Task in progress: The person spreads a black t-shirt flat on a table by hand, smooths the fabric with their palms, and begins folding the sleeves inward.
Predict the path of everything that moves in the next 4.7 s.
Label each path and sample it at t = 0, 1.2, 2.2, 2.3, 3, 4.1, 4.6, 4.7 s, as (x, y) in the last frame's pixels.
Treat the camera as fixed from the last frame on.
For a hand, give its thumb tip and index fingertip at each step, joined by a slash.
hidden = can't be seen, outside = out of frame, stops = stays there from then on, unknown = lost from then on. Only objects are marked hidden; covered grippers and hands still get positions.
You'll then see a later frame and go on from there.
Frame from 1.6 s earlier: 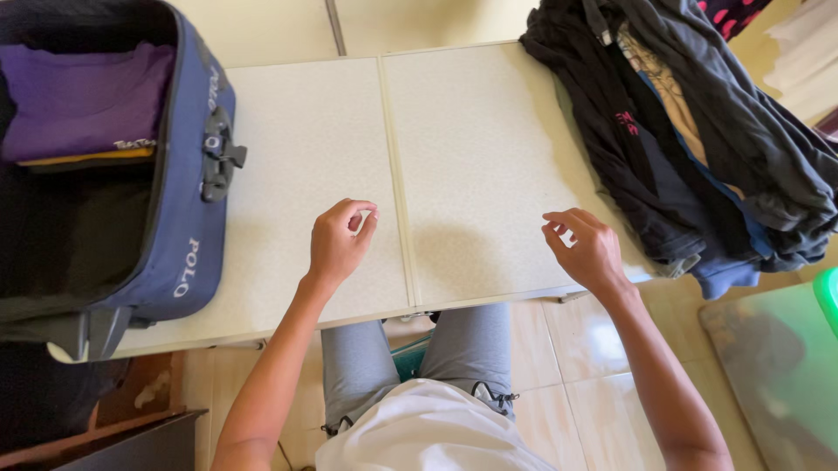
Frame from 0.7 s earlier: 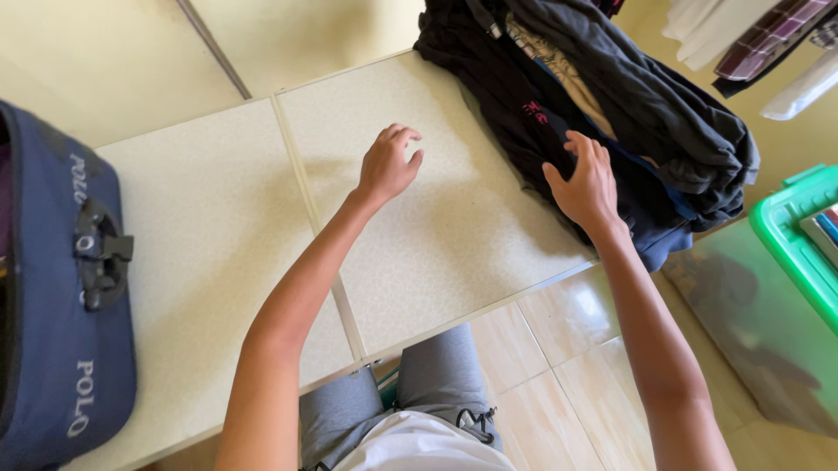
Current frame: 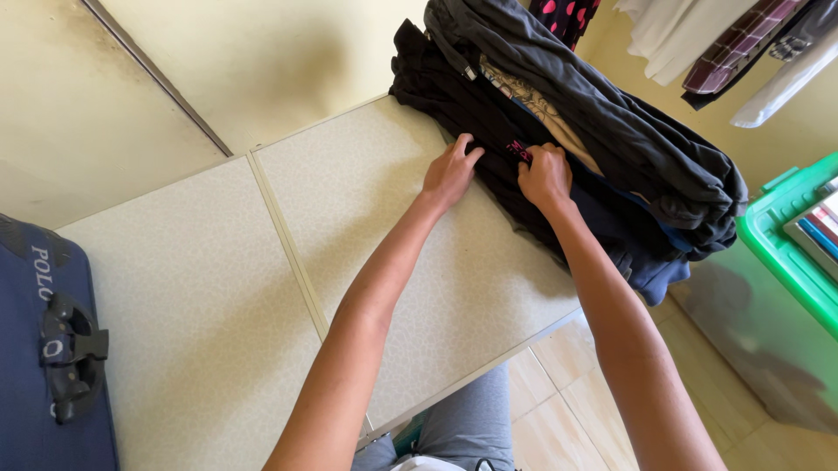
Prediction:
black t-shirt with pink print: (504, 150) (365, 215) (341, 233) (326, 251) (301, 265) (311, 257) (307, 262) (305, 260)
left hand: (468, 168)/(481, 150) (349, 238)/(325, 216) (294, 292)/(284, 253) (252, 287)/(244, 251) (226, 311)/(226, 298) (246, 292)/(250, 314) (262, 313)/(251, 305) (266, 317)/(248, 292)
right hand: (522, 165)/(528, 151) (367, 251)/(358, 227) (386, 253)/(371, 228) (365, 281)/(358, 254) (375, 243)/(375, 206) (382, 231)/(377, 197) (380, 230)/(378, 211) (378, 230)/(375, 211)

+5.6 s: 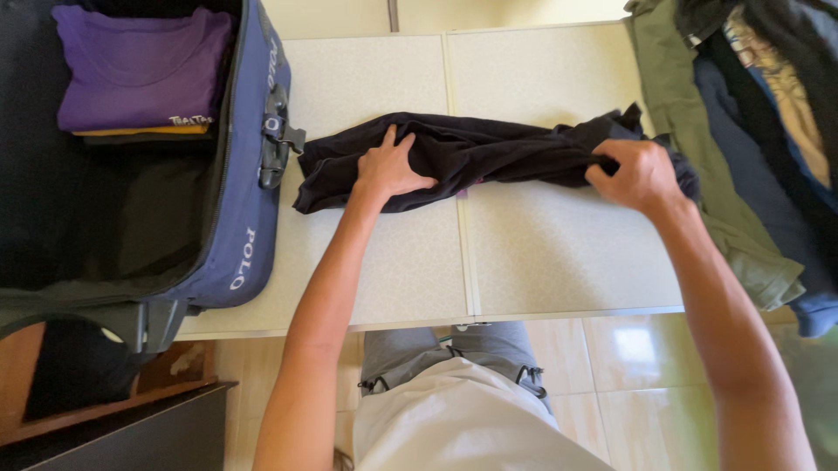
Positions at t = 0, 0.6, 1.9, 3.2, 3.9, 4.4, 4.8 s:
black t-shirt with pink print: (484, 152) (490, 174) (483, 190) (485, 173) (481, 171) (480, 176) (479, 179)
left hand: (432, 189)/(408, 133) (425, 188)/(395, 129) (348, 188)/(340, 147) (339, 91)/(343, 90) (345, 98)/(327, 79) (353, 99)/(324, 79) (352, 100)/(323, 80)
right hand: (594, 168)/(596, 154) (567, 228)/(577, 227) (600, 179)/(594, 150) (591, 114)/(593, 103) (577, 146)/(573, 126) (583, 104)/(581, 96) (587, 37)/(588, 32)

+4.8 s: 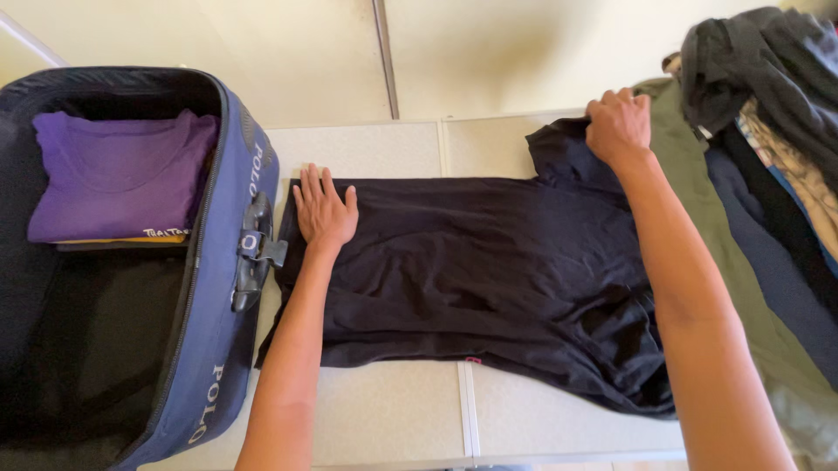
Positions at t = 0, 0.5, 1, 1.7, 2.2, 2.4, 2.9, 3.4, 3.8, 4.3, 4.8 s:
black t-shirt with pink print: (484, 268) (485, 263) (481, 240) (477, 225) (480, 231) (480, 231) (480, 236) (483, 234) (484, 233) (468, 241) (474, 262)
left hand: (351, 188)/(322, 167) (348, 187)/(330, 180) (349, 174)/(327, 158) (351, 168)/(324, 146) (366, 244)/(357, 228) (365, 283)/(357, 264) (357, 304)/(343, 275) (354, 305)/(332, 297) (343, 305)/(333, 303) (335, 328)/(326, 320) (333, 369)/(324, 357)
right hand: (596, 125)/(597, 120) (565, 190)/(582, 183) (548, 169)/(572, 144) (541, 160)/(565, 132) (576, 247)/(577, 220) (588, 281)/(587, 250) (589, 303)/(587, 255) (587, 306)/(602, 274) (594, 301)/(611, 287) (614, 328)/(628, 317) (641, 364)/(634, 336)

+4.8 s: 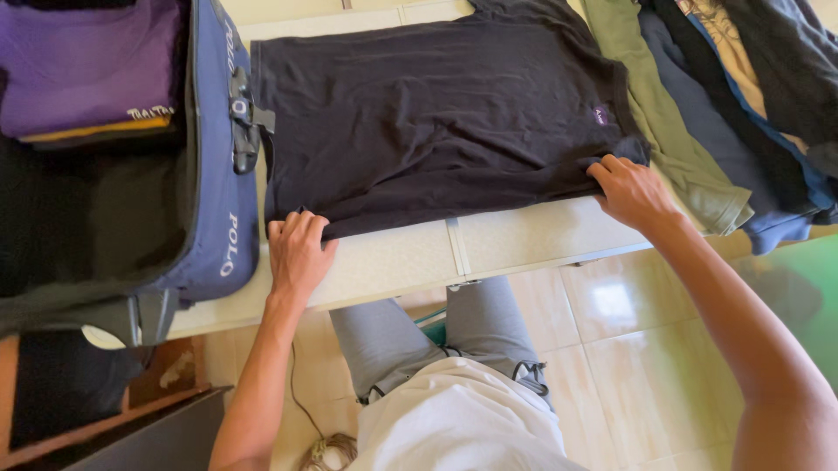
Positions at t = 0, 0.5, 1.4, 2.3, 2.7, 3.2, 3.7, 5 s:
black t-shirt with pink print: (448, 124) (460, 142) (454, 150) (451, 142) (458, 130) (453, 132) (450, 119) (455, 112)
left hand: (334, 238)/(325, 224) (340, 284)/(312, 279) (354, 131)/(327, 106) (343, 95)/(312, 68) (337, 79)/(295, 59) (318, 62)/(272, 50) (317, 59)/(270, 50) (332, 147)/(299, 125)
right hand: (599, 195)/(591, 172) (619, 247)/(602, 207) (566, 109)/(585, 80) (608, 62)/(620, 58) (628, 40)/(619, 30) (530, 31)/(545, 12) (516, 22)/outside (561, 139)/(577, 108)

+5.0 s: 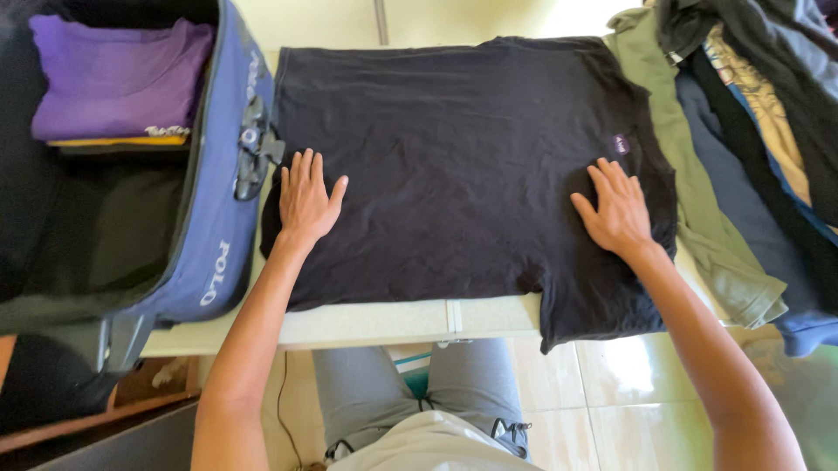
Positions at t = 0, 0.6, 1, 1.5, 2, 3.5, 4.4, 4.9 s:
left hand: (342, 178)/(313, 153) (311, 272)/(300, 247) (294, 310)/(266, 287) (260, 305)/(246, 293) (265, 313)/(270, 300) (347, 257)/(313, 219) (365, 188)/(339, 155) (362, 189)/(336, 155)
right hand: (575, 197)/(595, 167) (614, 226)/(632, 209) (644, 262)/(671, 249) (670, 258)/(665, 244) (667, 269)/(668, 246) (604, 239)/(635, 206) (503, 210)/(517, 175) (394, 207)/(399, 164)

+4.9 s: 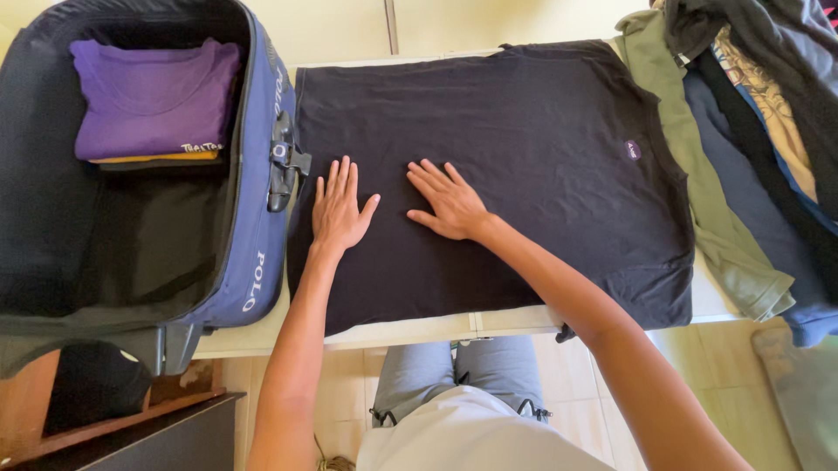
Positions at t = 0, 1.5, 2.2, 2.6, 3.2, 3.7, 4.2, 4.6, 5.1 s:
left hand: (376, 196)/(350, 163) (558, 156)/(529, 115) (465, 128)/(447, 97) (364, 115)/(333, 87) (367, 119)/(335, 92) (366, 120)/(334, 93) (362, 116)/(329, 87) (501, 102)/(483, 69) (453, 98)/(437, 64)
right hand: (409, 214)/(413, 171) (579, 145)/(608, 111) (582, 144)/(610, 110) (580, 139)/(608, 106) (397, 123)/(404, 89) (526, 90)/(545, 57) (556, 85)/(590, 53) stops

